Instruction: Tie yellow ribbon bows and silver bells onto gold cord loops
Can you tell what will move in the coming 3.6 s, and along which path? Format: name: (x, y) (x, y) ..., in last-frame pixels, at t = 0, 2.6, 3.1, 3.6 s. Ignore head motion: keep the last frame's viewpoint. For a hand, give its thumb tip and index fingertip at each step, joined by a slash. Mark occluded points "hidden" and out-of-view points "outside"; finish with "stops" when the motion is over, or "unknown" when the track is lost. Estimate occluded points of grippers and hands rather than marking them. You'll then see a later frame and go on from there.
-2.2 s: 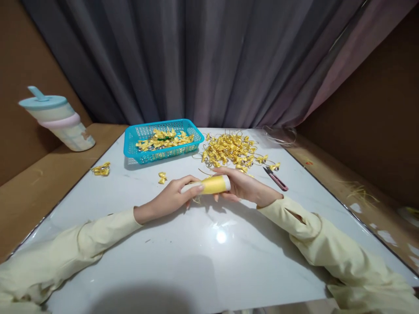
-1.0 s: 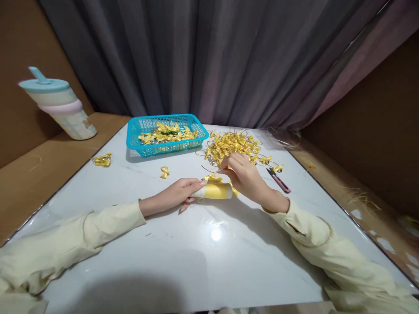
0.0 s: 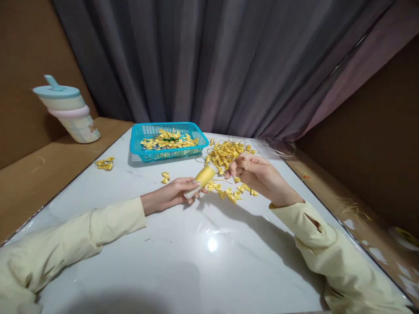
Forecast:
yellow thread spool: (202, 180) (117, 131) (173, 163) hidden
length of yellow thread: hidden (319, 166) (268, 171) (204, 177)
left hand: (202, 185)/(205, 188) (119, 129)/(119, 132) (161, 169)/(168, 151) unknown

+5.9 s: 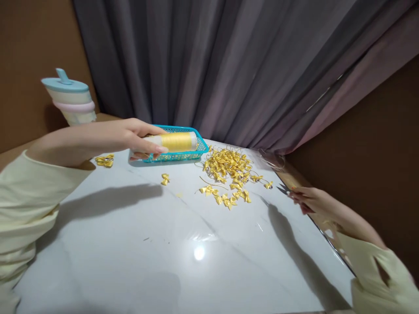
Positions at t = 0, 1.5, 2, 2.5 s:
yellow thread spool: (172, 142) hidden (146, 135) (162, 135)
pink-handled thread snips: hidden (245, 168) (239, 174) (200, 158)

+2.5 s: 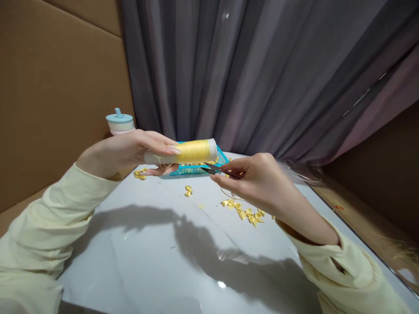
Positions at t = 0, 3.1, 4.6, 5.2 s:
yellow thread spool: (187, 152) (121, 156) stops
pink-handled thread snips: (221, 172) (351, 209) (347, 209) (347, 209)
right hand: (219, 176)/(230, 190) (349, 205)/(358, 206) (227, 217)/(235, 220) (227, 227)/(228, 215)

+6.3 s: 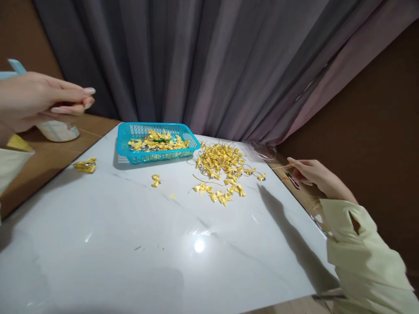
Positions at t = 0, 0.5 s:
length of yellow thread: (193, 140) (184, 120)
right hand: (286, 159)/(284, 169) (249, 154)/(235, 143)

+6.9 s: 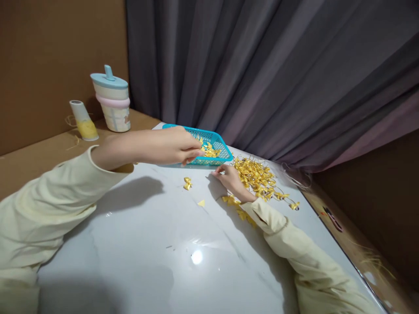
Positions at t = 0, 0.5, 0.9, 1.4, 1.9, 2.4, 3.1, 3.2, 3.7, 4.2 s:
length of yellow thread: hidden hidden hidden (223, 184) (224, 207) (221, 197) (217, 201) (219, 203) (218, 208) (222, 201)
right hand: (213, 172)/(215, 175) (206, 176)/(201, 172) (206, 175)/(210, 176) (222, 186)/(226, 188) (240, 205)/(229, 215) (238, 228)/(233, 236) (231, 225)/(222, 212) (226, 234)/(216, 216) (230, 225)/(223, 233) (235, 213)/(235, 222)

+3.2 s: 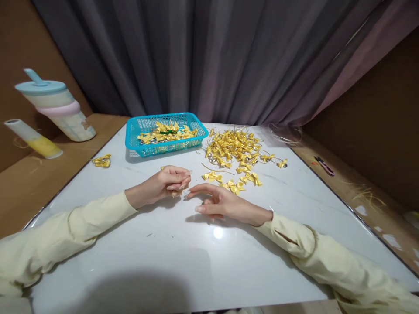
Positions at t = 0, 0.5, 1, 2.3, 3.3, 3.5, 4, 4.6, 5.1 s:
length of yellow thread: (185, 182) (185, 187) (189, 180) (199, 202) (205, 198) (205, 197) (202, 195) (203, 195) (202, 190)
left hand: (192, 178)/(180, 187) (187, 168)/(171, 180) (183, 176)/(162, 181) (202, 204)/(191, 209) (205, 201)/(193, 218) (205, 199)/(193, 216) (205, 193)/(191, 212) (205, 195)/(192, 213) (201, 190)/(185, 204)
right hand: (196, 210)/(189, 195) (201, 200)/(198, 209) (207, 187)/(210, 196) (202, 199)/(204, 212) (205, 188)/(206, 218) (205, 186)/(205, 217) (206, 185)/(204, 213) (204, 188)/(201, 213) (206, 187)/(208, 199)

